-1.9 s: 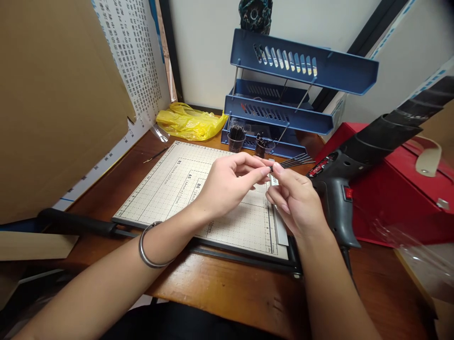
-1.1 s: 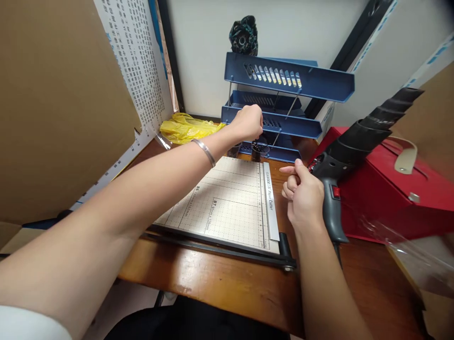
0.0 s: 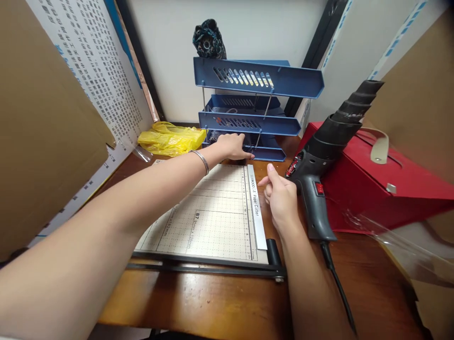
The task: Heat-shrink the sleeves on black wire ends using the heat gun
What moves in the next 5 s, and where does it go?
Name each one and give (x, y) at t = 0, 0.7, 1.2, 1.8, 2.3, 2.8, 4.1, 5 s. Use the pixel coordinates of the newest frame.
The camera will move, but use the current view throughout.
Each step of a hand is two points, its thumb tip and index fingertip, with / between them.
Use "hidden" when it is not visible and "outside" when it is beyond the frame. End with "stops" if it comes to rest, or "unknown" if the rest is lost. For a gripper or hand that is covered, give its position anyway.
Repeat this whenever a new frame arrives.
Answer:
clear plastic cup of short black sleeves: (243, 154) (244, 149) (259, 152) (265, 163) (266, 166) (266, 167) (265, 154) (249, 152)
left hand: (255, 157)/(244, 140) (251, 153)/(248, 141) (273, 163)/(266, 145) (272, 152)/(271, 154) (266, 165)/(262, 163) (266, 157)/(261, 168) (276, 164)/(272, 145) (246, 164)/(256, 153)

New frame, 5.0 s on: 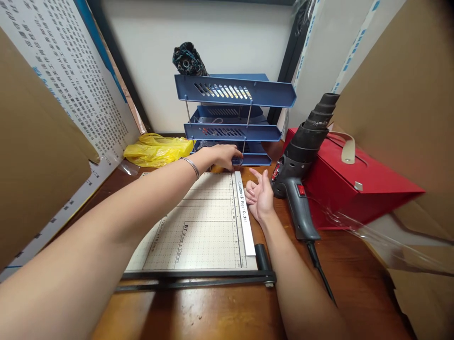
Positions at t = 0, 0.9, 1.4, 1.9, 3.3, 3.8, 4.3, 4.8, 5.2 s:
clear plastic cup of black wires: (203, 163) (203, 163) (203, 163) (203, 163) (210, 157) (208, 156) (207, 158) (208, 200) (194, 206)
left hand: (234, 171)/(243, 160) (230, 168)/(240, 151) (230, 162)/(232, 148) (224, 157)/(228, 148) (216, 155)/(211, 147) (215, 158)/(211, 145) (222, 160)/(223, 141) (237, 213)/(230, 159) (221, 230)/(225, 178)
right hand: (266, 167)/(249, 171) (264, 167)/(248, 171) (264, 167)/(248, 171) (264, 167)/(248, 171) (262, 167)/(247, 172) (261, 168)/(247, 173) (244, 179)/(249, 170) (220, 214)/(218, 200) (211, 222)/(211, 200)

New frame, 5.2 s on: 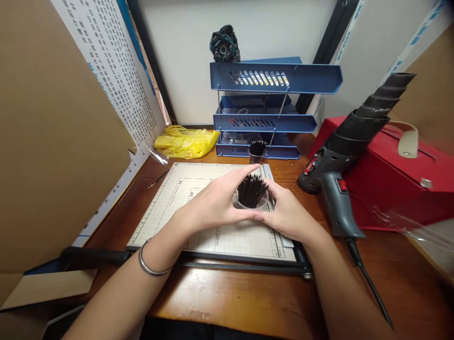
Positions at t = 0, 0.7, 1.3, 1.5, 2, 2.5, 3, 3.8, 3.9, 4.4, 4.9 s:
clear plastic cup of black wires: (252, 192) (254, 194) (252, 189) (254, 191) (256, 199) (259, 204) (256, 196) (239, 177) stops
left hand: (262, 219)/(269, 167) (261, 211)/(266, 165) (244, 197)/(258, 158) (242, 198)/(262, 162) (263, 217)/(271, 167) (260, 219)/(270, 179) (259, 213)/(262, 175) (237, 186)/(242, 158) (239, 187)/(243, 158) (238, 190)/(245, 160) (246, 192)/(246, 162)
right hand: (247, 211)/(247, 189) (259, 201)/(255, 177) (264, 208)/(256, 168) (262, 211)/(252, 169) (260, 202)/(255, 173) (259, 209)/(251, 177) (265, 204)/(262, 164) (234, 184)/(253, 187) (234, 184)/(255, 186) (242, 184)/(246, 184) (253, 184)/(254, 182)

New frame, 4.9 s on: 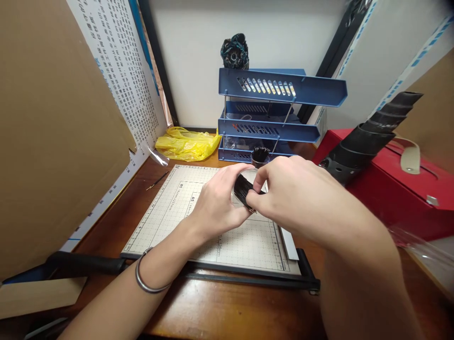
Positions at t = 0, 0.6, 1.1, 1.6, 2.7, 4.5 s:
clear plastic cup of black wires: (246, 187) (243, 182) (236, 178) (229, 171) (232, 174) (238, 178)
small bunch of black wires: hidden (244, 171) (250, 163) (256, 179) (249, 196) (256, 196)
left hand: (252, 200)/(254, 170) (253, 194)/(246, 167) (253, 188)/(235, 161) (247, 181)/(227, 158) (246, 185)/(231, 160) (256, 194)/(242, 159)
right hand: (261, 192)/(261, 190) (259, 170)/(261, 176) (270, 163)/(271, 176) (267, 179)/(287, 188) (262, 197)/(261, 201) unknown

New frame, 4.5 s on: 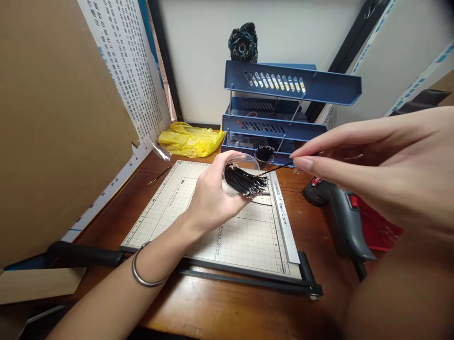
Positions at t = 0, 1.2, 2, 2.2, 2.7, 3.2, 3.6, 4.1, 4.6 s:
clear plastic cup of black wires: (241, 177) (234, 170) stops
left hand: (259, 193)/(245, 157) (254, 181)/(236, 153) (254, 181)/(237, 152) (254, 182)/(237, 152) (253, 182)/(235, 151) (252, 183)/(237, 152) (250, 182)/(237, 153) (252, 182)/(236, 152) (254, 184)/(238, 153)

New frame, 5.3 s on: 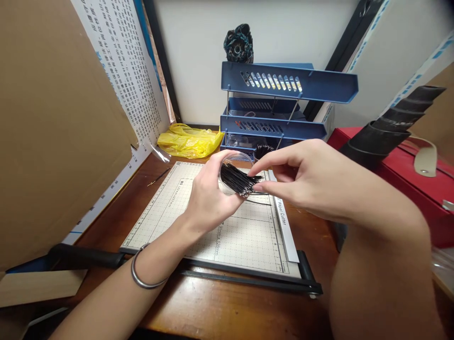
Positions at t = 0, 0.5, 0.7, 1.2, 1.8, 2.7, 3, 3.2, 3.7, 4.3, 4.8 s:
clear plastic cup of black wires: (237, 175) (239, 177) (239, 176) (240, 178) (242, 183) (242, 178) (242, 179) (241, 180) (240, 182) (243, 185) (240, 177)
left hand: (254, 187)/(241, 155) (251, 187)/(243, 157) (250, 187)/(243, 157) (249, 188)/(244, 157) (246, 194)/(251, 164) (248, 190)/(243, 159) (248, 190)/(245, 160) (247, 190)/(245, 159) (242, 192)/(247, 162) (246, 195)/(251, 166) (249, 187)/(241, 159)
right hand: (260, 182)/(247, 182) (264, 173)/(254, 182) (266, 174)/(253, 182) (259, 177)/(255, 188) (261, 181)/(259, 192) (259, 173)/(260, 185) (256, 175)/(254, 183) (256, 181)/(258, 191) (256, 183)/(256, 184) (262, 183)/(259, 185) (263, 174)/(259, 183)

